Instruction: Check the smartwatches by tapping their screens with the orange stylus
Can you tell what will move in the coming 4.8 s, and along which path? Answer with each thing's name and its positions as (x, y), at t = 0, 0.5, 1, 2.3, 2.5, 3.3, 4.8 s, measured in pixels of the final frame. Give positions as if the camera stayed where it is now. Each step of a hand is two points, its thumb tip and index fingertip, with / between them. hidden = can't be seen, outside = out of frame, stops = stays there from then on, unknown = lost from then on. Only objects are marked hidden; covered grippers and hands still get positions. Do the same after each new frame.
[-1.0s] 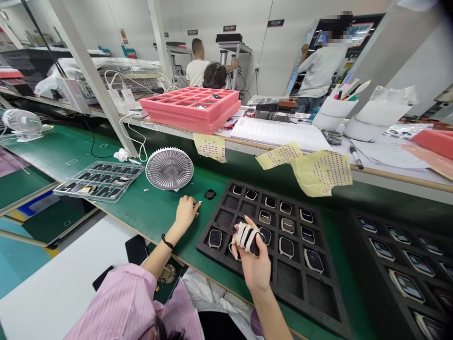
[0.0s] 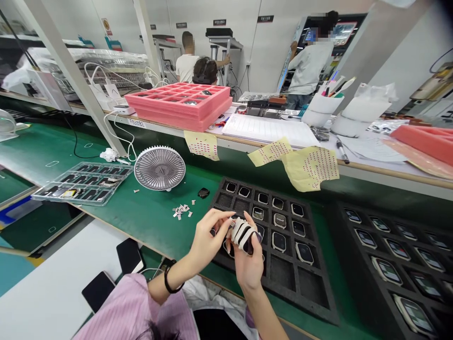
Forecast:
left hand: (228, 219)/(234, 214) (237, 232)/(243, 219) (224, 231)/(231, 216) (232, 223)/(235, 218) (237, 227)/(241, 223) (233, 240)/(238, 220) (182, 211)/(179, 212)
right hand: (253, 230)/(246, 214) (257, 232)/(254, 215) (249, 229)/(246, 214) (249, 229)/(244, 214) (249, 230)/(246, 215) (248, 228)/(247, 215) (244, 224)/(236, 215)

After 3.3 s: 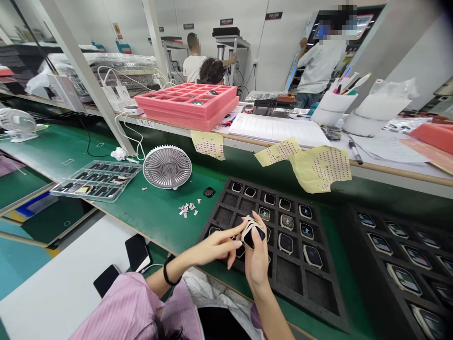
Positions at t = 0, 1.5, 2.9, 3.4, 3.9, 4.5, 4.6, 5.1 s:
stack of smartwatches: (253, 233) (244, 232) (245, 234) (255, 232) (253, 234) (255, 224) (252, 222) (245, 213)
left hand: (239, 239)/(244, 220) (188, 209)/(185, 210) (239, 224)/(238, 233) (245, 238)/(252, 223) (246, 250)/(254, 226) (245, 229)/(261, 219) (250, 228)/(259, 214) (253, 224)/(254, 205)
right hand: (254, 227)/(253, 215) (250, 224)/(242, 214) (247, 226)/(244, 215) (256, 226)/(254, 213) (255, 226)/(254, 214) (245, 227)/(259, 205) (248, 227)/(260, 202) (247, 214)/(241, 208)

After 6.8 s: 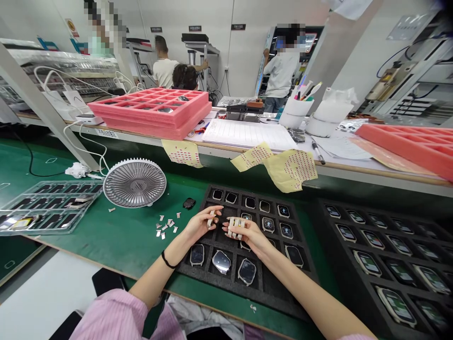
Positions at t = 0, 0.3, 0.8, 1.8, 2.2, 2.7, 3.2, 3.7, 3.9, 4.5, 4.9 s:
stack of smartwatches: (237, 228) (237, 228) (238, 227) (237, 223) (237, 224) (233, 223) (236, 225) (224, 234) stops
stack of smartwatches: hidden hidden hidden hidden hidden hidden hidden hidden hidden (249, 240) (270, 237)
silver smartwatch with black screen: (212, 219) (212, 220) (211, 220) (213, 204) (215, 205) (213, 209) stops
silver smartwatch with black screen: hidden hidden hidden hidden hidden (224, 223) (226, 210) (232, 214) stops
left hand: (216, 218)/(222, 208) (216, 218)/(222, 208) (216, 218)/(222, 209) (217, 209)/(223, 202) (218, 212)/(223, 200) (233, 232)/(241, 214) (228, 219)/(237, 209) (210, 241)/(219, 228) (210, 243)/(222, 229) (245, 247)/(263, 235) (270, 249)/(278, 235)
right hand: (229, 228)/(227, 219) (230, 228)/(228, 219) (230, 227)/(229, 218) (231, 223)/(231, 214) (230, 225)/(229, 215) (235, 219)/(232, 217) (232, 224)/(227, 220) (225, 229)/(222, 227) (227, 240)/(221, 231) (234, 286)/(224, 273) (236, 284)/(226, 274)

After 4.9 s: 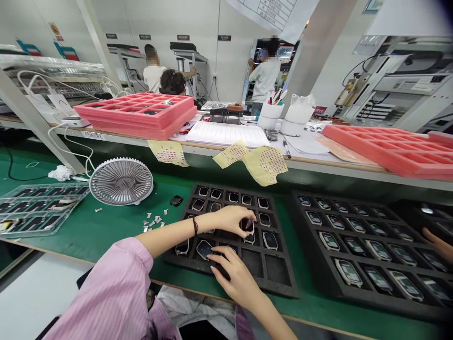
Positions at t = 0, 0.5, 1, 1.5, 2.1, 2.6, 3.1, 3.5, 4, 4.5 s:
stack of smartwatches: (247, 225) (250, 234) (272, 232) (254, 243) (230, 259) (230, 260) (213, 244) (194, 245) (205, 241) (209, 240)
left hand: (246, 235)/(254, 223) (246, 240)/(257, 231) (272, 239)/(274, 228) (273, 249)/(277, 240) (227, 264)/(236, 255) (226, 260)/(238, 257) (204, 247)/(220, 238) (182, 244)/(188, 224) (156, 224)/(159, 223) (163, 218)/(163, 220)
right hand: (216, 268)/(207, 259) (214, 268)/(206, 260) (214, 268)/(206, 261) (214, 272)/(206, 266) (263, 282)/(250, 273) (256, 273)/(249, 261) (205, 248)/(211, 227) (191, 237)/(192, 225) (210, 230)/(198, 227) (213, 227)/(199, 225)

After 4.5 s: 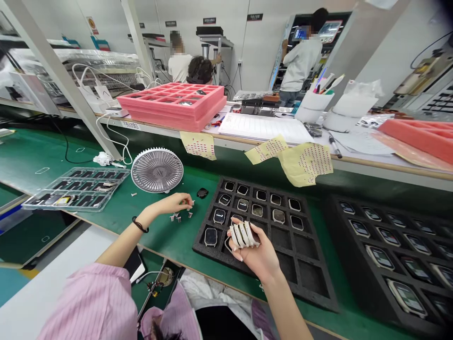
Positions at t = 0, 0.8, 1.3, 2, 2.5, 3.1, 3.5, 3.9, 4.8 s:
stack of smartwatches: (243, 235) (241, 236) (233, 252) (241, 239) (241, 239) (240, 245) (237, 247) (230, 261) (231, 248)
left hand: (194, 207)/(193, 209) (226, 240)/(231, 247) (223, 258)/(218, 250) (181, 207)/(183, 208) (187, 203)/(192, 202) (227, 251)/(231, 256) (227, 255)/(229, 257) (221, 266)/(212, 256) (183, 205)/(177, 207)
right hand: (247, 223)/(232, 218) (244, 223)/(230, 215) (231, 241)/(222, 222) (245, 226)/(233, 214) (244, 225)/(229, 216) (239, 230)/(227, 235) (234, 233)/(224, 238) (225, 248)/(214, 248) (231, 235)/(219, 223)

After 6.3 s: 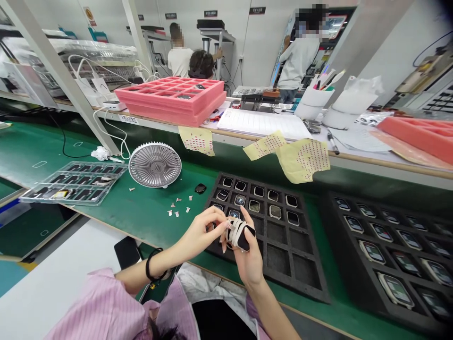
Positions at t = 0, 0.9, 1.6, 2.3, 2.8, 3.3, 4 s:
stack of smartwatches: (241, 234) (232, 236) (223, 243) (226, 247) (225, 253) (231, 251) (253, 229)
left hand: (230, 224)/(227, 234) (215, 224)/(216, 219) (178, 213)/(176, 214) (223, 243)/(226, 249) (227, 248)/(229, 254) (230, 252)/(233, 229) (255, 234)/(264, 219)
right hand: (243, 226)/(242, 207) (234, 235)/(234, 212) (225, 235)/(220, 218) (227, 230)/(215, 242) (225, 234)/(212, 251) (230, 241)/(215, 233) (260, 231)/(256, 209)

